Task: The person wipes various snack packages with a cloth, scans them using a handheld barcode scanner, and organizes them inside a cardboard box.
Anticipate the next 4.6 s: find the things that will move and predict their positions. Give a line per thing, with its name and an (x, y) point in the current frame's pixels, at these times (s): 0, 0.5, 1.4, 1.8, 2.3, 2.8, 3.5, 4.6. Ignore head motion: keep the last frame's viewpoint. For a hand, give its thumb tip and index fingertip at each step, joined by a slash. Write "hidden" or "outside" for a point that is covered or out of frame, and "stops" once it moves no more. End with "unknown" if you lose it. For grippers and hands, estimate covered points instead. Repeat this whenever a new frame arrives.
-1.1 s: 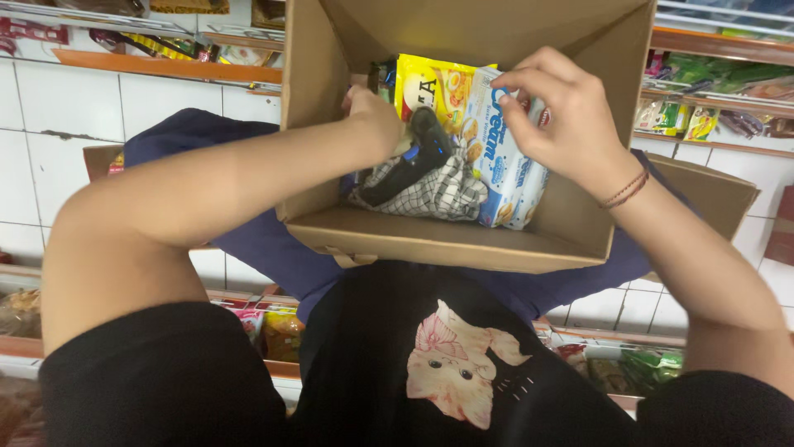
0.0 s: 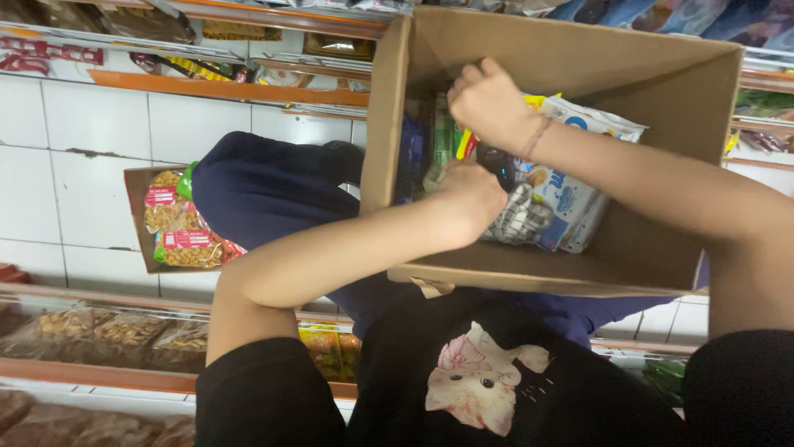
blue Oreo cookie pack: hidden (582, 78) (668, 30) (707, 9) (792, 98) (633, 132) (700, 92) (665, 154)
beige cloth: hidden (499, 169) (727, 117) outside (563, 199) (676, 56) (722, 229) (507, 183)
left hand: (473, 210)/(475, 207) (489, 197)/(483, 149) (656, 155)/(723, 82) (687, 191)/outside (528, 214)/(554, 168) (672, 138)/(680, 27) (601, 258)/(689, 238) (497, 244)/(517, 248)
right hand: (462, 112)/(467, 103) (666, 73)/(696, 56) (604, 162)/(621, 97) (640, 147)/(640, 84) outside (671, 126)/(636, 87) (771, 102)/(661, 62) (793, 117)/(663, 129)

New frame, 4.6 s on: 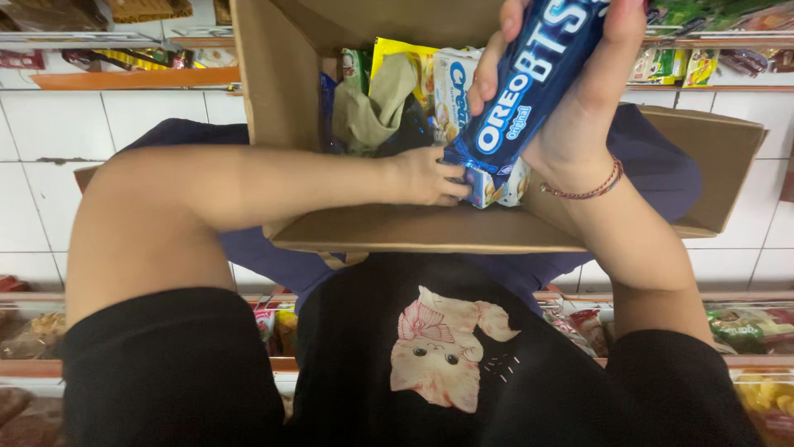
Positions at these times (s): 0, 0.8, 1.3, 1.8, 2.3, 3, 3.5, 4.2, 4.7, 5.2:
blue Oreo cookie pack: (527, 81) (504, 125) (530, 61) outside outside (484, 81) (569, 71) (500, 52) (470, 79) (455, 48)
white checkered cloth: hidden outside outside (652, 10) outside (383, 19) (354, 62) (329, 145) stops
left hand: (433, 200)/(454, 203) (365, 126)/(269, 5) (512, 165)/(590, 75) (494, 187)/(560, 101) (490, 156)/(515, 44) (426, 12)/outside (374, 107)/(374, 89) (411, 150)/(410, 138) (403, 67)/(406, 28) (389, 31)/(391, 32)
right hand: (639, 18)/(529, 52) (574, 63)/outside (551, 67)/(529, 14) (559, 64)/(526, 6) (540, 67)/(547, 8) (526, 85)/(455, 61) (616, 101)/(509, 48) (476, 81)/(512, 22) (452, 123)/(476, 53) (479, 92)/(491, 12)

